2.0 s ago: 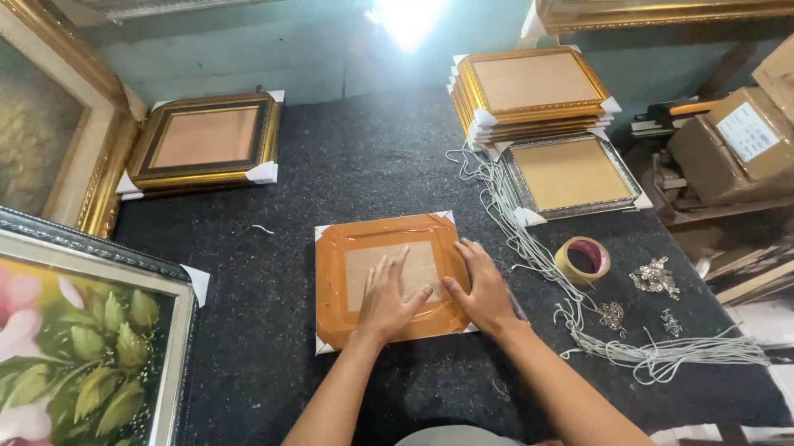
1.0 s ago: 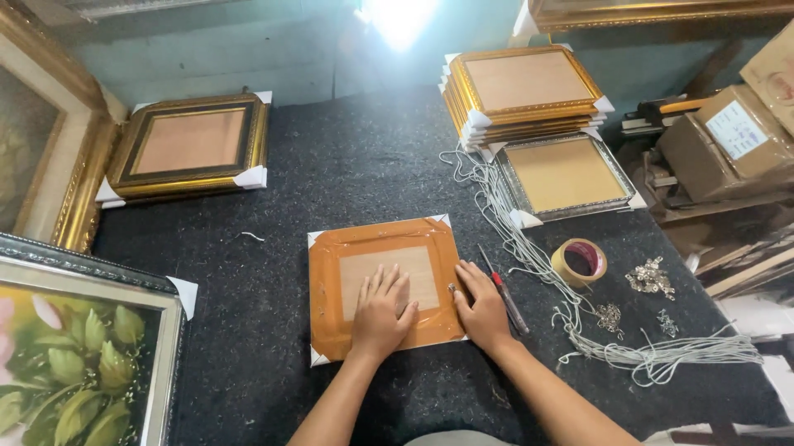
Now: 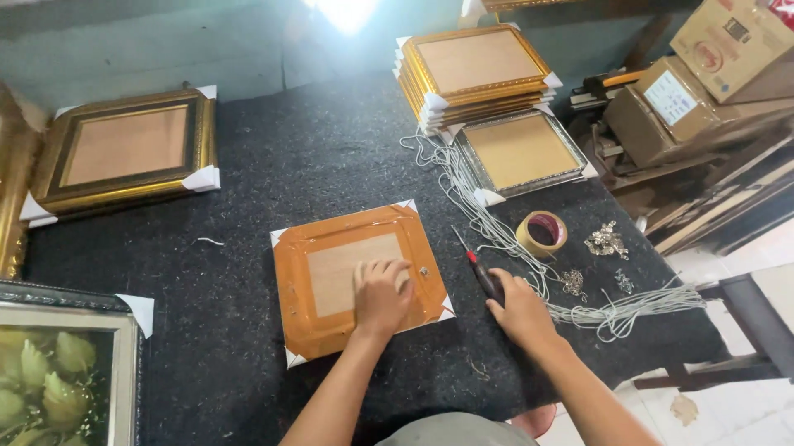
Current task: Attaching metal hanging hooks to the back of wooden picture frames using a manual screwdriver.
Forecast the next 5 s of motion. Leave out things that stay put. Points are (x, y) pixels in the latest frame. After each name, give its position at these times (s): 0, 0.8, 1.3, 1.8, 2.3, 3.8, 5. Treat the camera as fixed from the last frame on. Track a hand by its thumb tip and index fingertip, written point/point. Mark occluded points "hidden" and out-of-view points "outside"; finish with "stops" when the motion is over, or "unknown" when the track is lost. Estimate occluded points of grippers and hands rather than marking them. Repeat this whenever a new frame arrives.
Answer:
screwdriver with red and dark handle: (479, 269) (477, 256) (473, 251) (447, 246) (482, 227) (470, 241) (494, 230)
left hand: (411, 283)/(411, 266) (425, 276)/(421, 271) (424, 276)/(422, 271) (422, 276)/(419, 275) (418, 274)/(421, 265) (436, 304)/(436, 292) (612, 239)/(616, 234)
right hand: (490, 304)/(491, 272) (499, 259)/(486, 252) (491, 254)/(476, 248) (462, 239)/(452, 237) (506, 229)/(495, 225) (491, 264)/(493, 254) (646, 249)/(643, 250)

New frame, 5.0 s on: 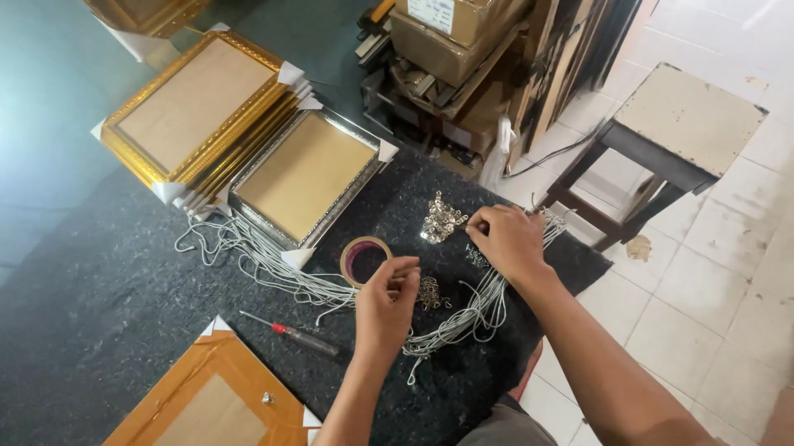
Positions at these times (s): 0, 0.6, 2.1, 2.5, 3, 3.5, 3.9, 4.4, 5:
small metal hanging hook: hidden (457, 222) (411, 267) (413, 273) (400, 278) (394, 270) stops
left hand: (410, 274)/(416, 258) (422, 262)/(426, 254) (399, 273)/(404, 270) (403, 278)/(408, 278) (392, 288)/(396, 287) (389, 279)/(392, 276) (393, 277)/(397, 275) stops
right hand: (470, 230)/(470, 231) (462, 229)/(458, 225) (417, 273)/(405, 258) (422, 273)/(428, 262) (432, 280)/(428, 278) (417, 270)/(421, 265) (416, 257)/(413, 256) (414, 258)/(410, 255) (402, 275)/(402, 261)

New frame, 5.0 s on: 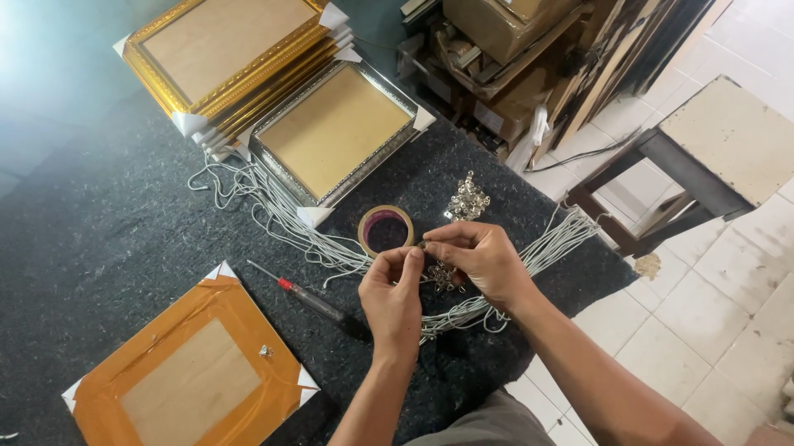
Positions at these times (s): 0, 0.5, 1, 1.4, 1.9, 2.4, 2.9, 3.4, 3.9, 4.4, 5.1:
small metal hanging hook: (422, 244) (426, 245) (429, 245) (433, 245) (438, 247) (448, 247) (434, 246) (425, 251) (415, 263) (334, 352) outside
left hand: (419, 251)/(421, 251) (421, 250)/(422, 250) (419, 252)/(421, 251) (429, 247)/(432, 249) (433, 249)/(434, 250) (437, 255)/(442, 260) (428, 255)/(430, 259) (421, 259)/(421, 260) (407, 272)/(410, 267) (323, 361)/(328, 353) outside
right hand: (425, 249)/(426, 235) (435, 252)/(437, 237) (439, 251)/(439, 238) (438, 250)/(437, 237) (446, 247)/(444, 236) (448, 258)/(445, 240) (456, 260)/(452, 250) (458, 290)/(471, 293) (432, 266)/(428, 250) (340, 368)/(322, 345) outside

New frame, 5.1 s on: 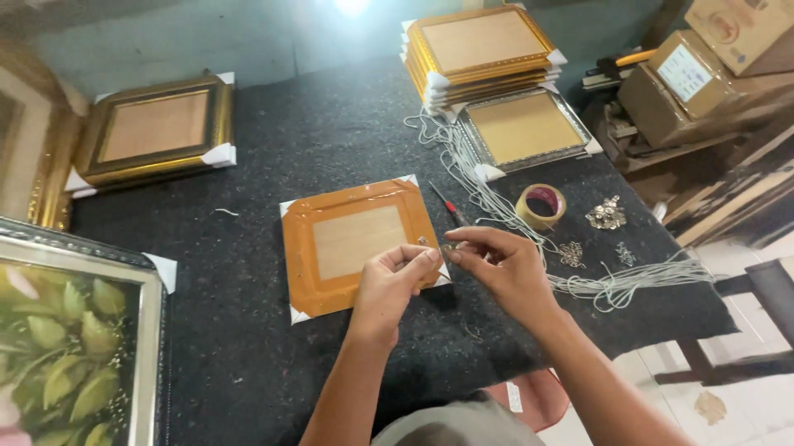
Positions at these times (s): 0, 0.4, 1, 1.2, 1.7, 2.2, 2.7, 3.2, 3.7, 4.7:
small metal hanging hook: (447, 249) (436, 248) (425, 232) (420, 225) stops
left hand: (440, 252)/(442, 255) (429, 254)/(432, 257) (419, 235)/(415, 242) (413, 230)/(410, 236) (408, 224)/(405, 232) (409, 224)/(409, 231) (405, 228)/(396, 234) (408, 229)/(398, 237) (411, 226)/(408, 234) (409, 224)/(404, 232)
right hand: (449, 258)/(451, 234) (429, 259)/(430, 237) (424, 247)/(426, 223) (417, 235)/(416, 217) stops

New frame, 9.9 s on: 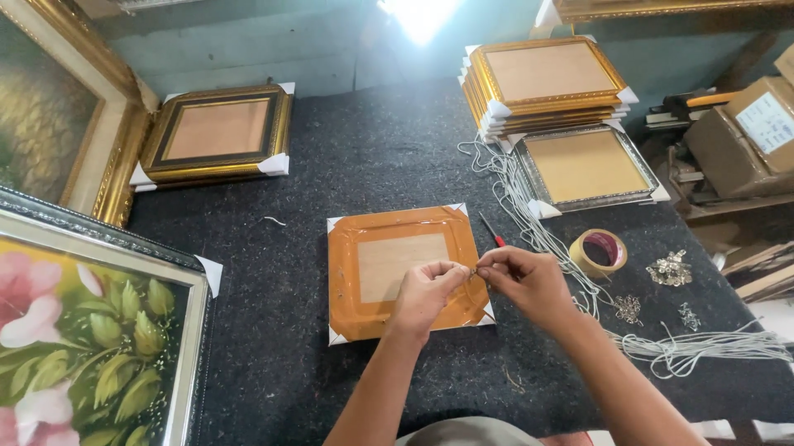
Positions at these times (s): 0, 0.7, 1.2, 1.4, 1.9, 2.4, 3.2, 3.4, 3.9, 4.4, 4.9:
small metal hanging hook: (474, 270) (475, 267) (471, 268) (472, 267) (473, 267) (474, 267) (467, 268) (468, 267) (473, 270) (481, 269) (507, 271)
left hand: (469, 271)/(471, 276) (471, 267)/(472, 271) (464, 266)/(465, 267) (465, 266)/(466, 266) (464, 275)/(461, 274) (466, 274)/(463, 274) (461, 271)/(460, 273) (458, 267)/(457, 270) (469, 274)/(465, 274) (477, 271)/(476, 272) (502, 277)/(499, 275)
right hand: (482, 274)/(481, 265) (475, 281)/(475, 264) (480, 274)/(480, 259) (477, 275)/(478, 260) (478, 278)/(475, 261) (480, 275)/(478, 262) (474, 273)/(469, 262) (484, 267)/(474, 260) (476, 272)/(468, 272) (486, 274)/(487, 268) (515, 270)/(511, 270)

